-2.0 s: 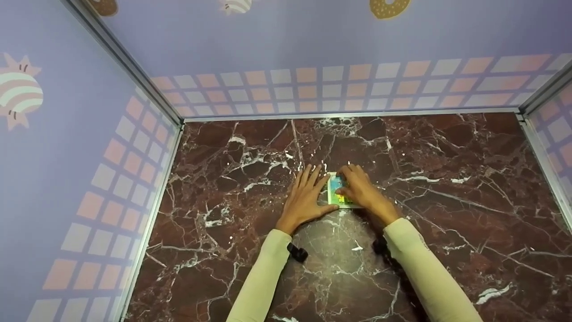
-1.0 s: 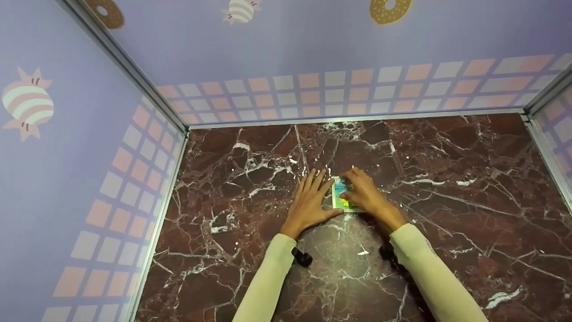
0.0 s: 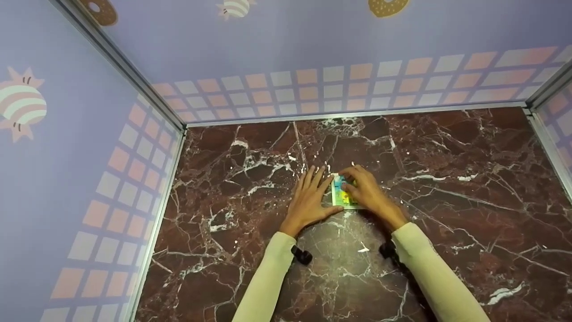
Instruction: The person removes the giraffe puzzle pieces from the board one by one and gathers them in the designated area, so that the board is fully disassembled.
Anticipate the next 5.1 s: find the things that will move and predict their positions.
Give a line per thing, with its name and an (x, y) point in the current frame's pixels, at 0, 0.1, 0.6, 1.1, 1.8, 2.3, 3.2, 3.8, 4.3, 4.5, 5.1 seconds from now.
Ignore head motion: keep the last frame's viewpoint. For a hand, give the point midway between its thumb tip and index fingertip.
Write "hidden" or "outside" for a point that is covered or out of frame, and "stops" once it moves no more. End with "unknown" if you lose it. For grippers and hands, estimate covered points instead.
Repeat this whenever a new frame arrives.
light blue sky corner puzzle piece: (339, 181) (339, 180) (343, 182) (348, 188) (342, 213) (339, 221) stops
right hand: (337, 176) (338, 175) (345, 172) (350, 181) (343, 204) (339, 213) (335, 212) (346, 199) (351, 188) (350, 186) (342, 181)

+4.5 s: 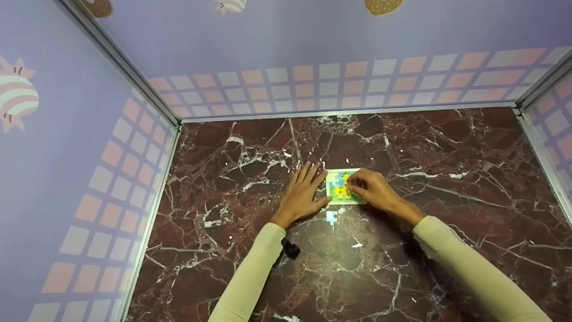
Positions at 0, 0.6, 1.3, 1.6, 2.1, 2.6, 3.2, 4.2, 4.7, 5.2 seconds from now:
giraffe head puzzle piece: (344, 175) (344, 175) (343, 177) (343, 177) (343, 176) (345, 174) (347, 173) (353, 191) (352, 203) (347, 211)
right hand: (345, 183) (337, 178) (333, 178) (334, 178) (334, 177) (340, 170) (345, 169) (349, 189) (350, 199) (346, 207)

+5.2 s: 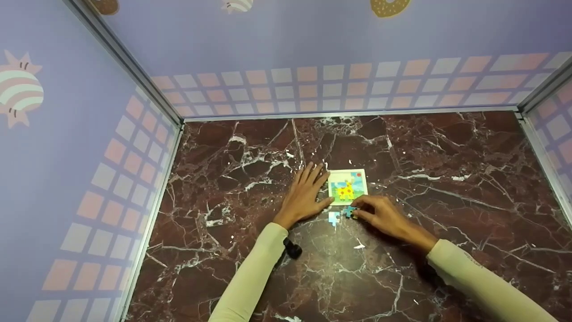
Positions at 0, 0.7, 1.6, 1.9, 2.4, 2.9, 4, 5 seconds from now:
right hand: (348, 207) (347, 211) (346, 211) (345, 210) (346, 209) (346, 209) (359, 182) (355, 177)

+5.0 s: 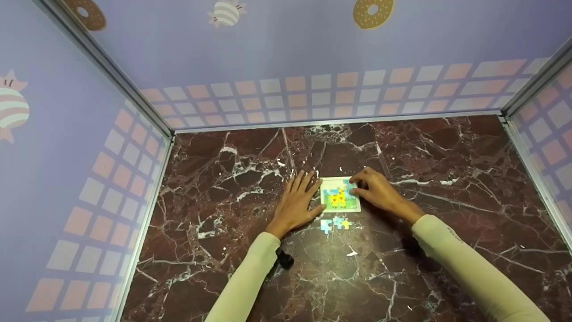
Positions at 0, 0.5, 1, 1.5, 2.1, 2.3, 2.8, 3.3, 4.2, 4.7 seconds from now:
blue puzzle piece with red sun: (350, 183) (351, 183) (351, 183) (350, 182) (350, 184) (352, 186) (356, 194) (359, 204) (361, 218) (358, 222)
right hand: (346, 184) (346, 185) (347, 185) (347, 184) (350, 178) (352, 179) (358, 188) (358, 196) (360, 211) (357, 215)

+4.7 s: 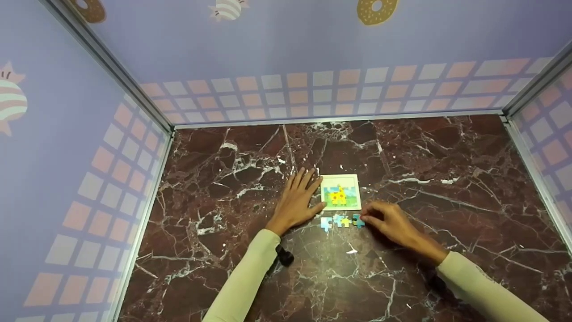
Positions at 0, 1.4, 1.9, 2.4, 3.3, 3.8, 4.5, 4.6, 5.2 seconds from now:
right hand: (358, 213) (355, 212) (352, 198) (342, 191) (332, 188) stops

